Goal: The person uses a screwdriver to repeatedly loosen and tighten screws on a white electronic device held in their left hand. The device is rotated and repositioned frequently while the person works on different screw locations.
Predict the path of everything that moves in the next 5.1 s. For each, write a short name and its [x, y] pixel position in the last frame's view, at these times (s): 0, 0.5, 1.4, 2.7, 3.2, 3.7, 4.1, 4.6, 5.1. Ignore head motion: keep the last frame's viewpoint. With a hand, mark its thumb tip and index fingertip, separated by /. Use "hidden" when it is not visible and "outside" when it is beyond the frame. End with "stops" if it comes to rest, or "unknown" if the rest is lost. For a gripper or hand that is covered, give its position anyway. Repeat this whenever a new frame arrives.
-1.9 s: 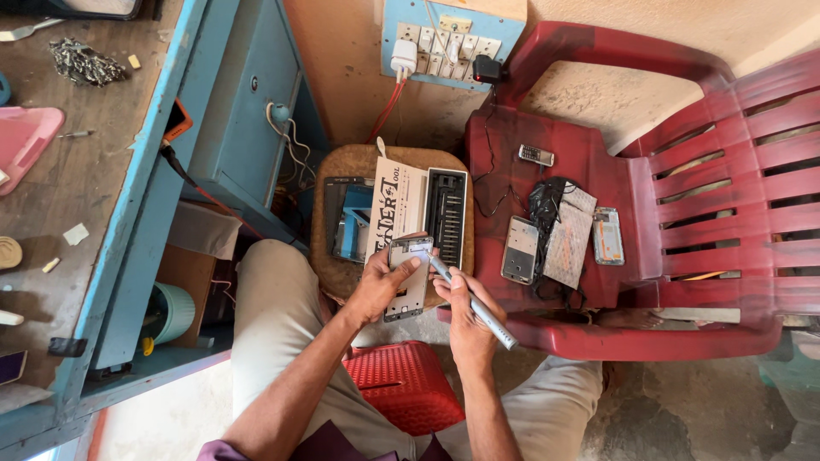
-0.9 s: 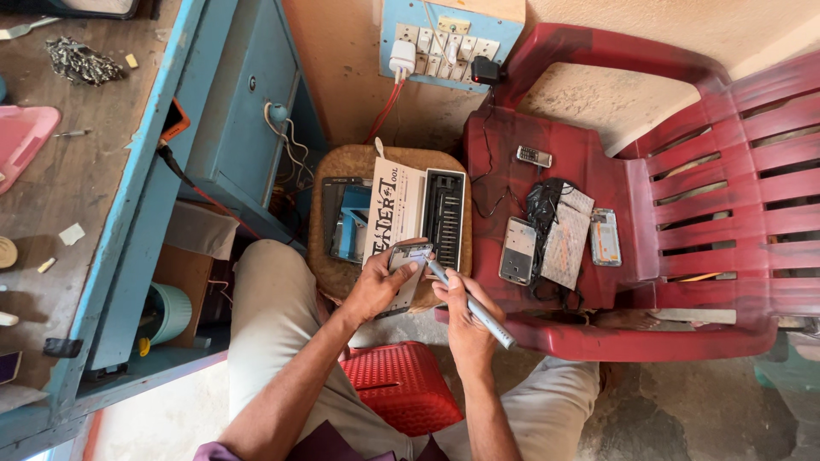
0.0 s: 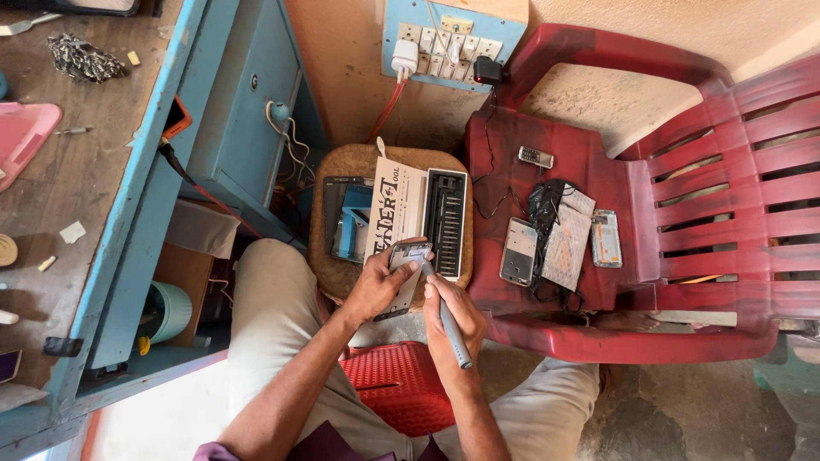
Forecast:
white opened smartphone: [404, 279] [401, 281] [407, 285] [409, 283] [408, 281] [413, 285] [417, 304] [417, 296] [405, 283]
silver pen-style screwdriver: [446, 314] [457, 306] [513, 296] [503, 286] [505, 291] [519, 287] [500, 286] [497, 286] [543, 293]
left hand: [416, 264]/[424, 244] [413, 264]/[421, 250] [419, 258]/[427, 245] [419, 260]/[427, 242] [413, 256]/[427, 246] [422, 256]/[406, 214] [435, 272]/[441, 273] [430, 268]/[436, 268] [413, 250]/[419, 251]
right hand: [430, 288]/[435, 277] [441, 284]/[440, 274] [512, 276]/[497, 265] [490, 278]/[493, 261] [491, 283]/[495, 268] [514, 277]/[508, 273] [494, 276]/[489, 271] [497, 276]/[488, 272] [543, 279]/[527, 283]

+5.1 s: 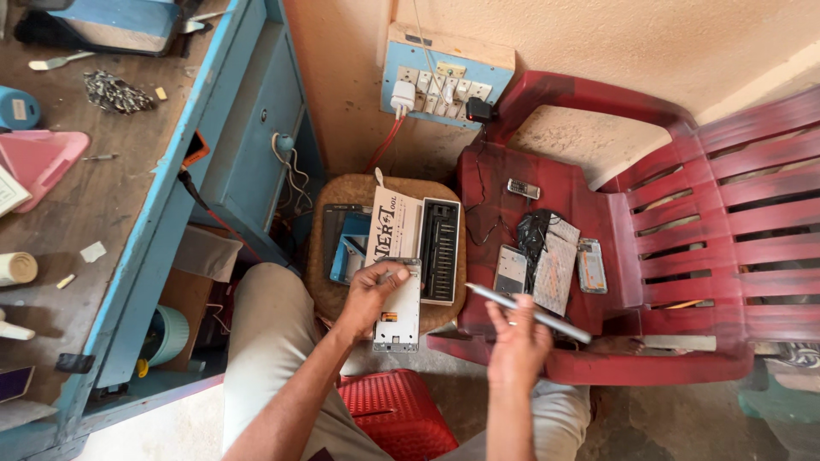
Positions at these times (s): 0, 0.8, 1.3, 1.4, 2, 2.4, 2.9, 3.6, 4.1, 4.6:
silver pen-style screwdriver: [528, 312] [500, 313] [493, 277] [493, 260] [462, 232] [461, 233] [456, 239] [490, 304] [478, 300] [479, 300]
left hand: [406, 273]/[411, 274] [420, 288]/[428, 280] [411, 274]/[416, 266] [410, 274]/[416, 265] [414, 270]/[420, 261] [414, 270]/[419, 262] [414, 270]/[419, 261] [408, 272]/[414, 261] stops
right hand: [528, 300]/[514, 303] [482, 297]/[482, 291] [473, 268]/[477, 258] [472, 258]/[477, 247] [454, 234]/[457, 231] [455, 232]/[458, 229] [457, 246]/[458, 236] [471, 301]/[472, 298] [463, 295]/[465, 290] [465, 295]/[466, 291]

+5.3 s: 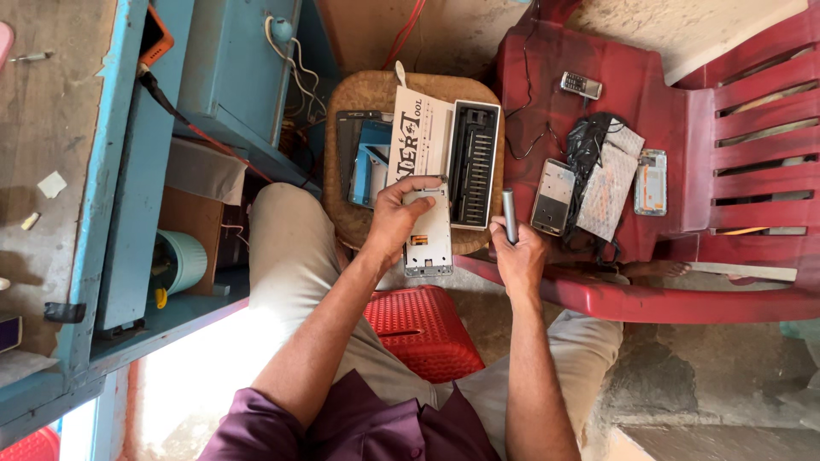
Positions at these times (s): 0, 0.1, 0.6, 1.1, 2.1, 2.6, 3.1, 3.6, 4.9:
white opened smartphone: [427, 228] [427, 227] [428, 228] [426, 234] [441, 242] [437, 244] stops
silver pen-style screwdriver: [510, 228] [509, 228] [488, 236] [483, 223] [489, 220] [489, 221] [524, 219] [528, 222] [516, 224]
left hand: [433, 201]/[440, 184] [433, 201]/[440, 184] [434, 203]/[441, 185] [435, 209]/[443, 192] [448, 212]/[458, 206] [449, 217]/[455, 219] [447, 212]/[453, 213] [445, 209]/[449, 210] [448, 216]/[452, 210]
right hand: [495, 223]/[495, 219] [493, 223]/[493, 220] [479, 230]/[486, 228] [473, 221]/[487, 227] [463, 217]/[467, 202] [460, 218]/[459, 214] [541, 204]/[507, 208] [512, 212]/[513, 209] [503, 216]/[502, 210]

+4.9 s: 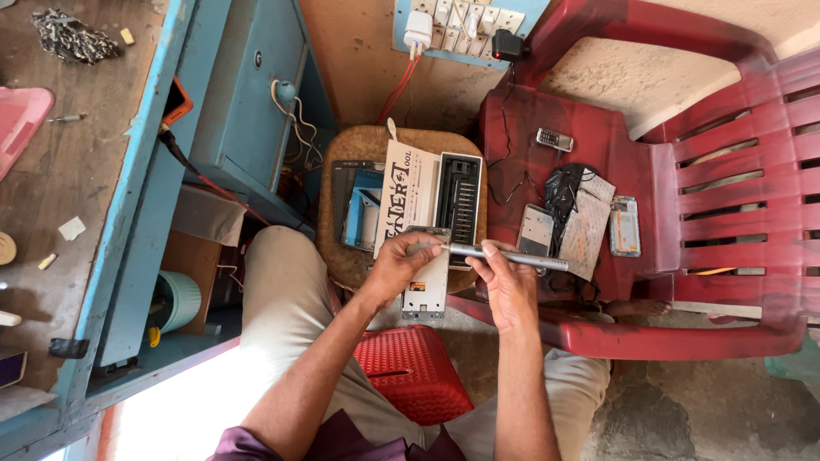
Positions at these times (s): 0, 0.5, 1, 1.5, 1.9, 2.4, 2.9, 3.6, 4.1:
left hand: [439, 250]/[443, 245] [434, 244]/[438, 243] [435, 245]/[437, 245] [435, 244]/[438, 244] [433, 244]/[437, 244] [439, 249]/[445, 245] [439, 253]/[444, 243] [434, 248]/[437, 221] [431, 246]/[432, 216]
right hand: [489, 249]/[489, 244] [494, 248]/[493, 244] [492, 249]/[491, 243] [489, 250]/[488, 244] [492, 248]/[490, 244] [487, 251]/[486, 244] [471, 252]/[472, 244] [476, 251]/[480, 240] [469, 254]/[467, 240]

